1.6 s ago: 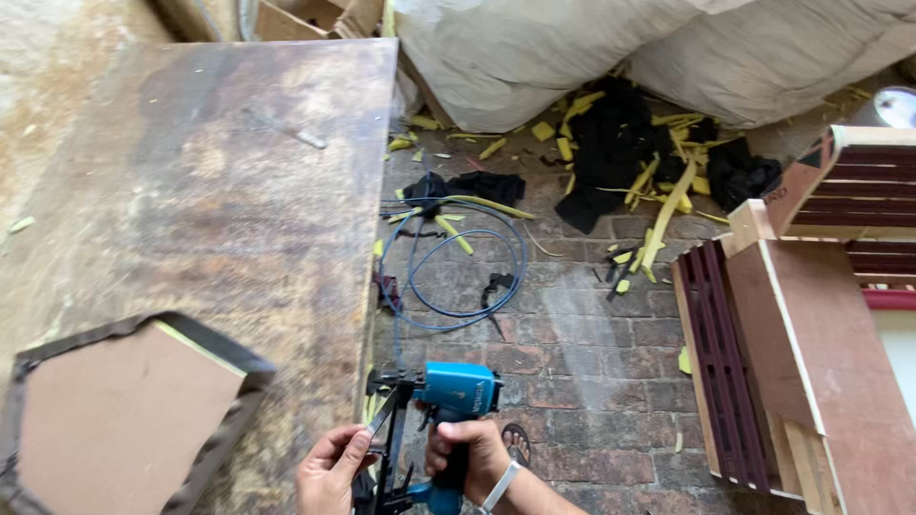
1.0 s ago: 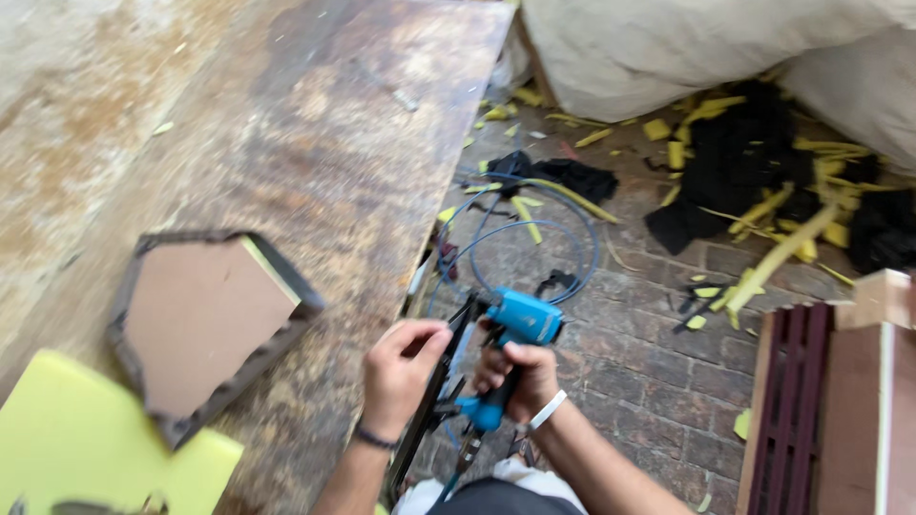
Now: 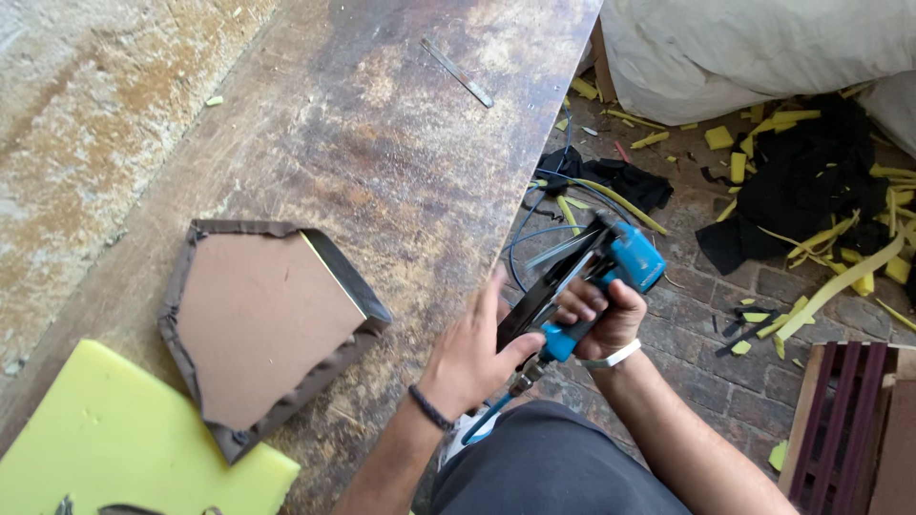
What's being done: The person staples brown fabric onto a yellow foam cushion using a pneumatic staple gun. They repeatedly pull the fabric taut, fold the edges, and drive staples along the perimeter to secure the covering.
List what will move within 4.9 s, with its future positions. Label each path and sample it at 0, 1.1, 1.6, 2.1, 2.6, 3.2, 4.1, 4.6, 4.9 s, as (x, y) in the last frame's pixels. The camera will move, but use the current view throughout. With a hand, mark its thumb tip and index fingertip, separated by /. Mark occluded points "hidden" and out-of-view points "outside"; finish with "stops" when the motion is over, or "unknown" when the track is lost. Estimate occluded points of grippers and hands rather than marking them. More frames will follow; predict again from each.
blue pneumatic staple gun: (594, 283) (519, 114) (519, 114) (499, 158) (441, 205) (397, 260) (352, 230) (341, 230) (319, 200)
pentagonal cushion with stapled brown cover: (265, 329) (265, 329) (265, 329) (265, 329) (265, 329) (297, 313) (300, 246) stops
left hand: (535, 333)/(508, 277) (505, 191)/(472, 169) (516, 251)/(484, 230) (462, 211)/(461, 203) (407, 264)/(444, 261) (273, 411)/(289, 442) (253, 288)/(262, 258) (300, 281)/(246, 250) (300, 281)/(245, 242)
right hand: (619, 283)/(597, 280) (528, 134)/(511, 138) (525, 106)/(512, 131) (501, 168)/(474, 182) (452, 229)/(426, 229) (416, 282)/(428, 270) (382, 255)/(362, 244) (374, 243)/(367, 236) (349, 218)/(336, 210)

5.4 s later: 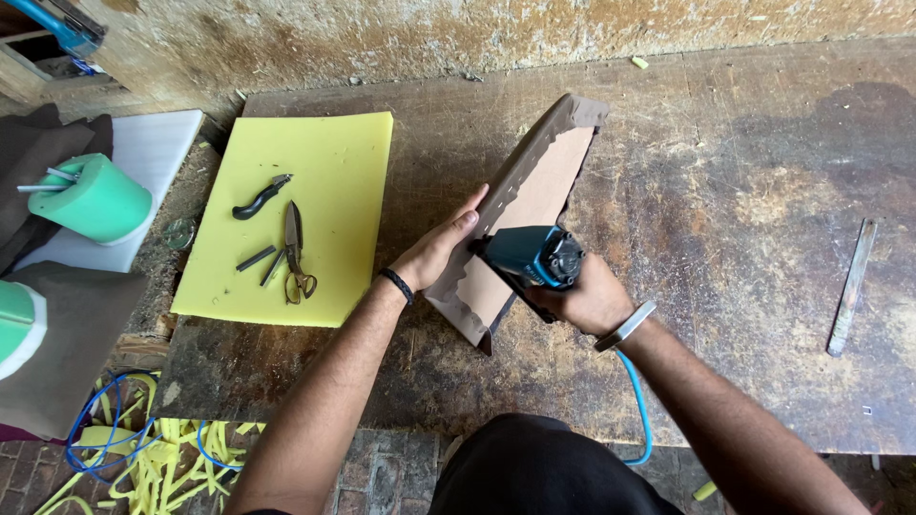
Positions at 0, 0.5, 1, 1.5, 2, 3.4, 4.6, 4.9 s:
blue pneumatic staple gun: (530, 263) (518, 282) (639, 331) (626, 344) (626, 344) (626, 344) (635, 350) (638, 330)
pentagonal cushion with stapled brown cover: (518, 215) (519, 213) (529, 226) (510, 234) (494, 206) (472, 302) (493, 309) (515, 321)
left hand: (466, 213)/(480, 183) (467, 215)/(469, 187) (493, 273)/(501, 210) (448, 279)/(467, 259) (335, 309)/(351, 272) (530, 164)/(551, 180) (557, 195)/(547, 192) (586, 234)/(581, 222)
right hand: (532, 292)/(539, 270) (523, 311)/(536, 310) (622, 353)/(632, 311) (495, 242)/(475, 217) (586, 186)/(585, 191) (529, 191)/(538, 198) (598, 390)/(627, 354) (640, 361)/(663, 340)

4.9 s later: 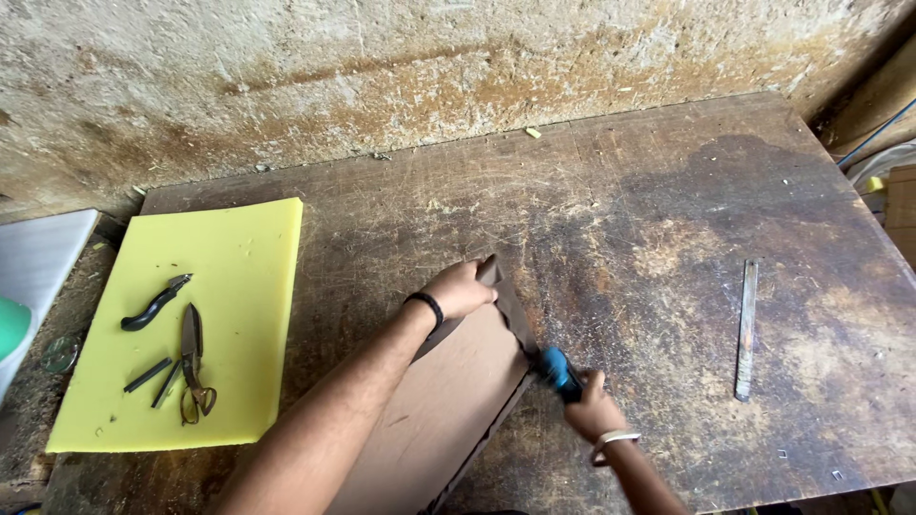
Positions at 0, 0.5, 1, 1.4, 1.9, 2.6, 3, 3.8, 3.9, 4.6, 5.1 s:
blue pneumatic staple gun: (561, 376) (604, 318) (618, 334) (615, 360) (610, 392) (583, 422) (583, 422) (583, 422) (583, 422) (508, 399) (433, 416)
pentagonal cushion with stapled brown cover: (437, 393) (482, 418) (500, 420) (488, 421) (497, 392) (466, 324) (451, 324) (451, 322) (443, 329) stops
left hand: (491, 298)/(486, 285) (520, 317)/(513, 304) (537, 321)/(526, 304) (517, 313)/(504, 300) (496, 411)/(447, 340) (425, 394)/(403, 352) (398, 378)/(391, 335) (399, 369)/(389, 319) (394, 360)/(387, 316) (400, 368)/(385, 311) (396, 371)/(386, 309)
right hand: (569, 405)/(587, 379) (600, 357)/(602, 340) (618, 370)/(619, 357) (610, 395)/(615, 356) (604, 422)/(592, 383) (442, 378)/(438, 361) (408, 365)/(404, 370) (416, 381)/(416, 379) (458, 375)/(464, 368) (505, 420)/(517, 411) (445, 438)/(447, 423)

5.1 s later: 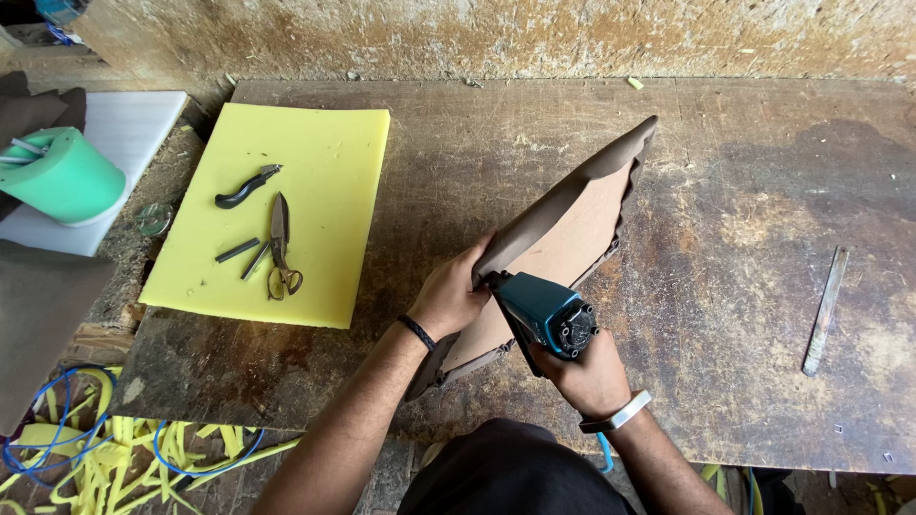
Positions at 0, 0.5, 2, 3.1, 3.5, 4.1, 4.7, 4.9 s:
blue pneumatic staple gun: (547, 319) (656, 269) (683, 211) (621, 286) (695, 250) (694, 236) (646, 261) (604, 315)
pentagonal cushion with stapled brown cover: (544, 250) (532, 265) (536, 264) (541, 274) (539, 272) (533, 277) (533, 277) (547, 275)
left hand: (488, 286)/(493, 225) (516, 225)/(532, 198) (586, 216)/(629, 146) (580, 240)/(602, 181) (586, 238)/(615, 169) (579, 247)/(620, 180) (536, 251)/(584, 186) (543, 239)/(574, 208)
right hand: (537, 349)/(538, 338) (633, 301)/(638, 291) (665, 248)/(673, 208) (612, 322)/(622, 321) (676, 285)/(683, 259) (675, 271)/(674, 252) (633, 295)/(639, 282) (600, 351)/(596, 319)

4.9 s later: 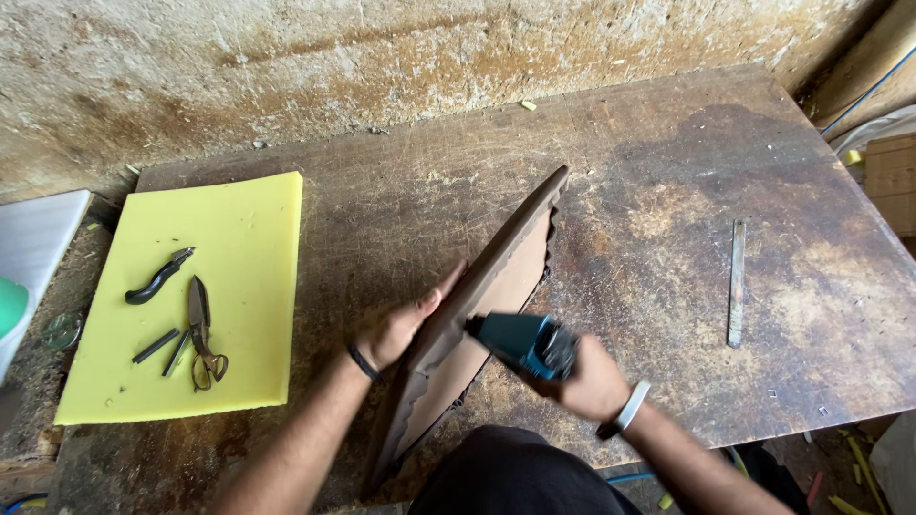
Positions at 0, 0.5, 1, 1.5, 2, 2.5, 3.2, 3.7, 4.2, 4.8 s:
blue pneumatic staple gun: (522, 346) (536, 333) (521, 345) (537, 345) (652, 342) (657, 361) stops
pentagonal cushion with stapled brown cover: (469, 315) (469, 321) (478, 316) (482, 306) (528, 311) (446, 324) (435, 359) (433, 339) (367, 366) (292, 391)
left hand: (437, 291)/(469, 250) (453, 332)/(462, 258) (450, 361)/(461, 260) (442, 382)/(430, 303) (423, 379)/(435, 339) (391, 429)/(378, 407) (385, 430)/(407, 445) (329, 392)/(356, 396) (247, 429)/(282, 433) (171, 456)/(213, 451)
right hand: (528, 382)/(522, 349) (536, 369)/(539, 337) (523, 381)/(530, 369) (540, 382)/(552, 375) (645, 371)/(667, 338) (582, 342)/(584, 328) (508, 317)/(529, 326) (533, 379)/(541, 387) (456, 424)/(492, 416) (397, 445)/(384, 434)

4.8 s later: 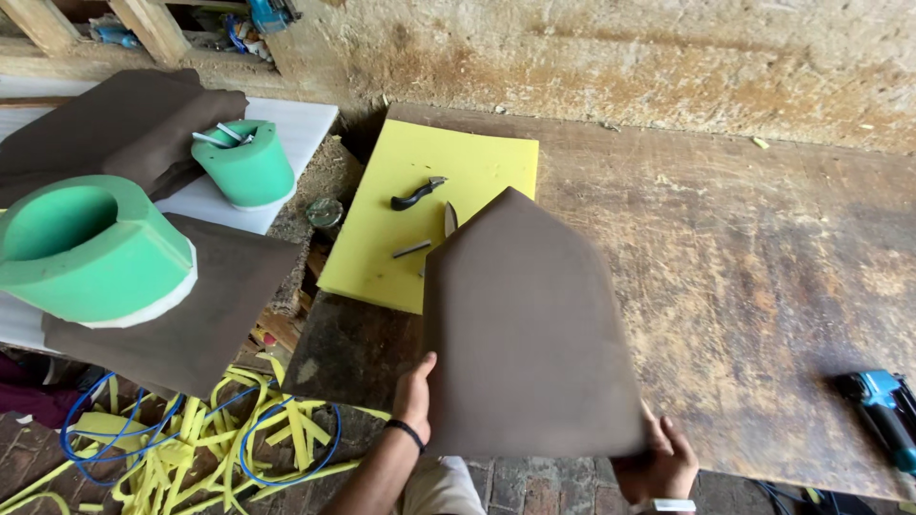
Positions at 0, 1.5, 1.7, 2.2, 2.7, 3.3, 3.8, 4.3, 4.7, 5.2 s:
pentagonal cushion with stapled brown cover: (527, 336) (541, 203) stops
cushion with loosely draped brown fabric: (114, 132) (114, 132) (114, 132) (181, 172) (159, 164) (54, 25) (450, 201) (704, 429) (744, 401) (744, 363)
left hand: (429, 354)/(442, 364) (274, 258)/(284, 255) (154, 178)/(161, 168) (129, 216)/(149, 239) (97, 191)/(134, 204) outside (333, 190)/(352, 176) (613, 333)/(618, 334) (678, 291)/(664, 303) (626, 376)/(614, 369)
right hand: (661, 418)/(632, 405) (449, 278)/(455, 267) (392, 281)/(397, 272) (294, 269)/(303, 264) (327, 282)/(335, 281) (356, 315)/(366, 315) (608, 480)/(596, 469) outside outside (876, 472)/(870, 461)

